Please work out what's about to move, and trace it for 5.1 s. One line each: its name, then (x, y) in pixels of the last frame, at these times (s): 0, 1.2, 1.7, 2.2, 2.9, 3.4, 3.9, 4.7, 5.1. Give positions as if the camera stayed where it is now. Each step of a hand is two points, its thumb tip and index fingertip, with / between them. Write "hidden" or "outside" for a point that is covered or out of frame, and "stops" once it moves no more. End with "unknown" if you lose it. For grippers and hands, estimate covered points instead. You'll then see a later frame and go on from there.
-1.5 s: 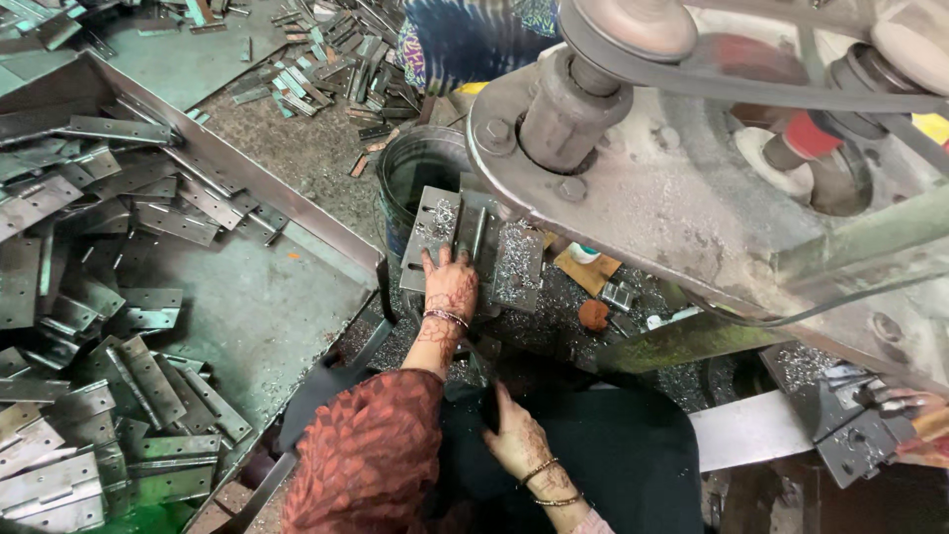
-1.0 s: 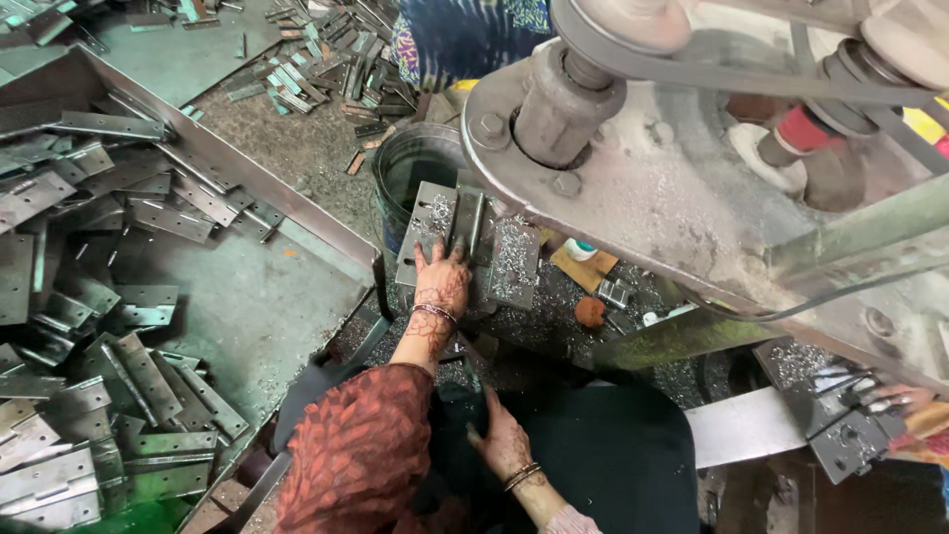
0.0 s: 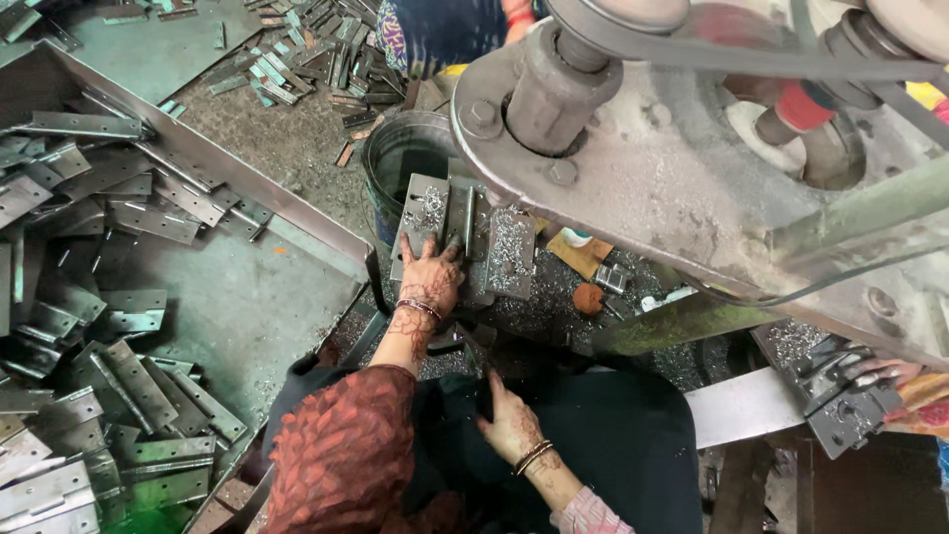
steel butt hinge: (470, 220) (467, 218) (469, 217) (460, 262) (495, 307) (459, 274) (465, 251) (461, 237) (465, 227)
bent metal lever with dark grip: (483, 375) (469, 388) (484, 375) (480, 370) (479, 362) (479, 367) (479, 372) (478, 374) (472, 378)
left hand: (458, 274)/(461, 259) (460, 254)/(453, 235) (461, 266)/(455, 249) (443, 318)/(445, 297) (456, 300)/(461, 277) (450, 290)/(442, 266) (452, 300)/(452, 287) (458, 278)/(451, 272) (452, 276)/(452, 267)
right hand: (478, 416)/(494, 369) (461, 422)/(479, 382) (479, 420)/(496, 366) (477, 415)/(494, 362) (504, 338)/(518, 305) (471, 324)/(466, 290) (480, 424)/(493, 365) (476, 418)/(491, 366) (466, 418)/(483, 370)

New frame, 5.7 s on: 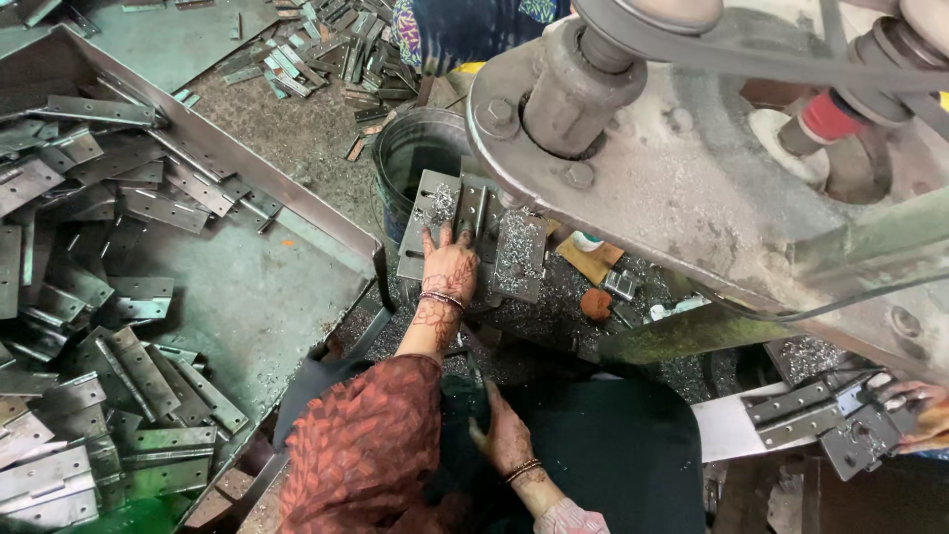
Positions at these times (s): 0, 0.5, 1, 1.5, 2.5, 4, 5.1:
steel butt hinge: (480, 217) (483, 214) (483, 209) (477, 198) stops
bent metal lever with dark grip: (479, 384) (487, 373) (480, 377) (476, 385) (477, 380) (484, 355) (487, 354)
left hand: (468, 262)/(472, 255) (471, 267)/(472, 259) (473, 271)/(473, 259) (469, 257)/(466, 246) (466, 260)/(464, 253) (297, 383)/(286, 359) (234, 359)/(212, 349)
right hand: (471, 423)/(490, 376) (485, 420)/(501, 365) (469, 413)/(489, 367) (466, 423)/(486, 373) (467, 422)/(487, 374) (484, 395)/(497, 350) (487, 397)/(500, 351)

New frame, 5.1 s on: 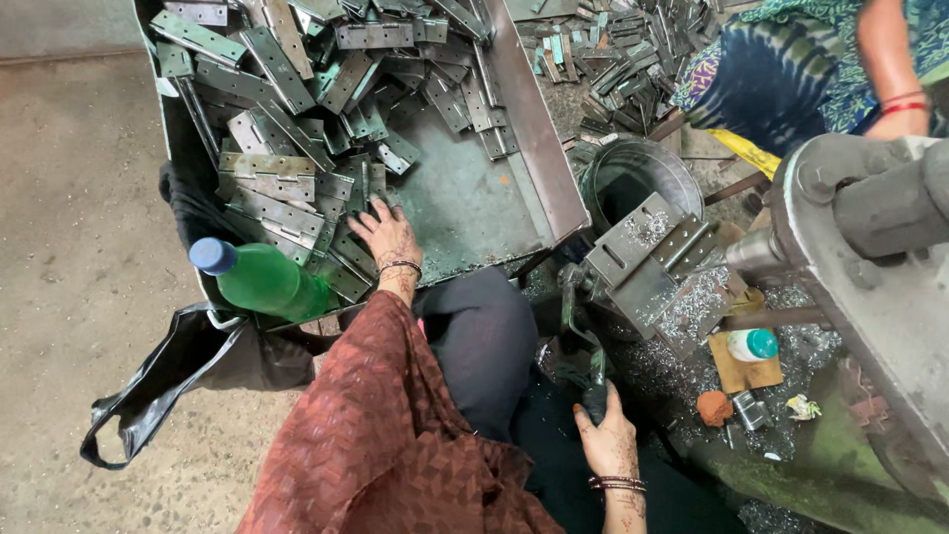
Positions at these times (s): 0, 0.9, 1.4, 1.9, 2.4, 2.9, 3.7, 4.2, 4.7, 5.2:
steel butt hinge: (685, 246) (685, 246) (685, 246) (688, 244) (704, 239) hidden hidden hidden hidden hidden
steel butt hinge: hidden (478, 209) (646, 287) (641, 277) (655, 277) (661, 267) (669, 260) (675, 258) (675, 249) (680, 249)
bent metal lever with dark grip: (596, 374) (591, 377) (588, 376) (594, 387) (566, 380) (581, 388) (576, 388) (568, 385) (560, 380) (583, 383)
left hand: (402, 229)/(393, 210) (468, 217)/(460, 187) (599, 342)/(622, 297) (612, 304)/(628, 289) (616, 314)/(641, 293) (632, 301)/(628, 286) (635, 286)/(631, 284) (629, 296)/(638, 284) (643, 284)/(646, 263) (639, 288)/(642, 268)
right hand: (577, 407)/(611, 379) (566, 409)/(601, 378) (560, 409)/(597, 380) (561, 410)/(601, 384) (532, 411)/(572, 388) (549, 415)/(589, 389) (545, 416)/(582, 390) (538, 408)/(580, 385) (532, 408)/(572, 386) (550, 414)/(589, 390)

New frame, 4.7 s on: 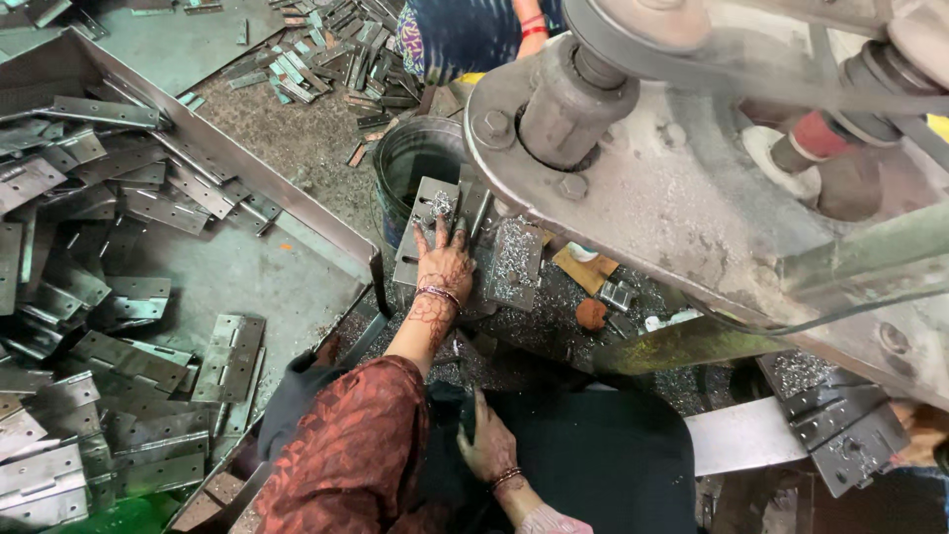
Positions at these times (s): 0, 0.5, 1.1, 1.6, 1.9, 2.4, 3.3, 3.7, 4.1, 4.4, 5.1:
steel butt hinge: (479, 218) (482, 215) (476, 267) (488, 295) (512, 284) (477, 277) (483, 252) (482, 239) (482, 231) (485, 221) (484, 209)
bent metal lever with dark grip: (467, 392) (482, 383) (489, 382) (484, 364) (484, 364) (484, 346) (490, 376) (476, 391) (484, 382) (475, 390) (486, 383)
left hand: (474, 264)/(467, 244) (474, 269)/(467, 250) (461, 316)/(459, 307) (451, 285)/(453, 264) (454, 273)/(449, 238) (461, 324)/(460, 296) (472, 298)/(467, 285) (479, 280)/(468, 269) (467, 277)/(467, 270) (476, 267)/(474, 260) (476, 264)/(468, 248)
right hand: (461, 433)/(481, 387) (475, 429)/(494, 382) (481, 425)/(499, 373) (504, 341)/(522, 311) (528, 315)/(542, 310) (482, 363)/(490, 320) (484, 425)/(501, 370) (469, 429)/(490, 384) (478, 427)/(496, 373) (465, 430)/(486, 382) (477, 426)/(495, 376)

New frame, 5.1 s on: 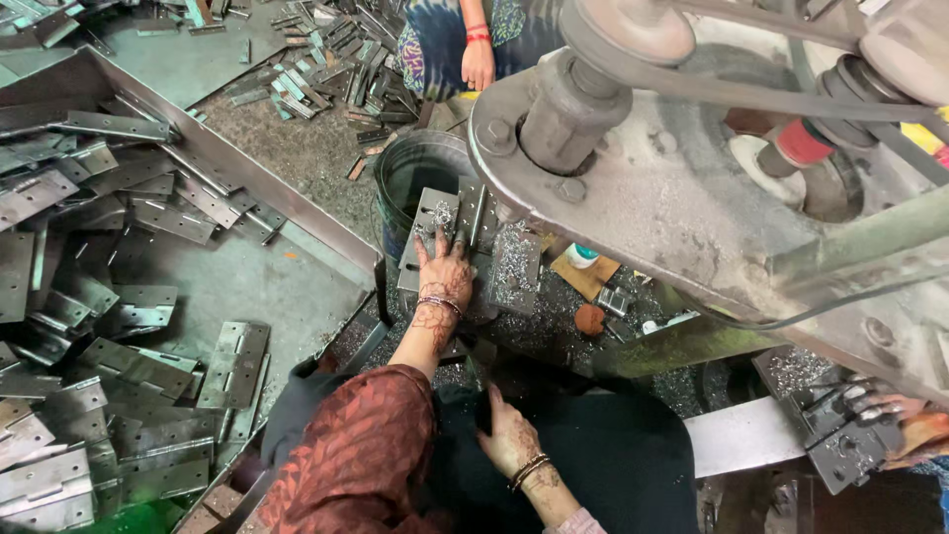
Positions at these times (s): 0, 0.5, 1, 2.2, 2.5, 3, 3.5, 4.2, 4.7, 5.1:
steel butt hinge: (234, 365) (234, 365) (247, 351) (467, 270) (472, 263) (473, 257) (470, 247) (475, 241) (476, 230) (476, 232)
left hand: (472, 270)/(463, 254) (471, 262)/(463, 247) (270, 348)/(253, 334) (452, 334)/(469, 304) (455, 310)/(479, 290) (463, 305)/(472, 284) (459, 294)/(456, 286) (460, 277)/(461, 275) (463, 284)/(462, 266) (461, 277)/(462, 258)

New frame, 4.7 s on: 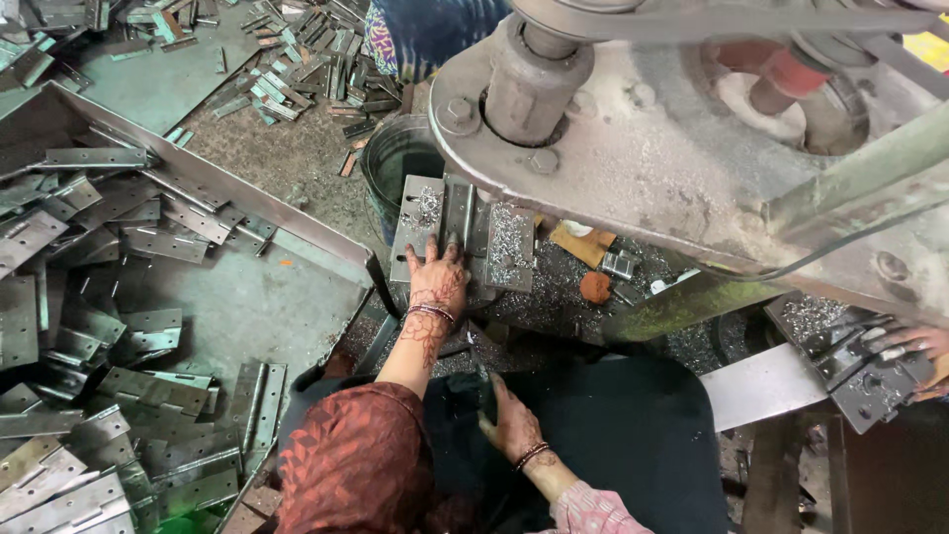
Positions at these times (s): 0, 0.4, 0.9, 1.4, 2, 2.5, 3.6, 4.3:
steel butt hinge: (467, 217) (468, 220) (468, 216) (469, 223) (460, 254) (468, 272) (468, 268) (471, 246)
left hand: (464, 272)/(461, 253) (460, 265)/(459, 246) (464, 259)/(459, 236) (470, 256)/(461, 230) (463, 316)/(448, 289) (451, 313)/(456, 293) (464, 317)/(464, 271) (467, 293)/(461, 281)
right hand: (478, 415)/(494, 368) (485, 423)/(498, 374) (489, 421)/(502, 371) (476, 423)/(492, 379) (483, 417)/(496, 368) (483, 412)/(497, 365) (480, 336)/(478, 292) (485, 421)/(499, 372)

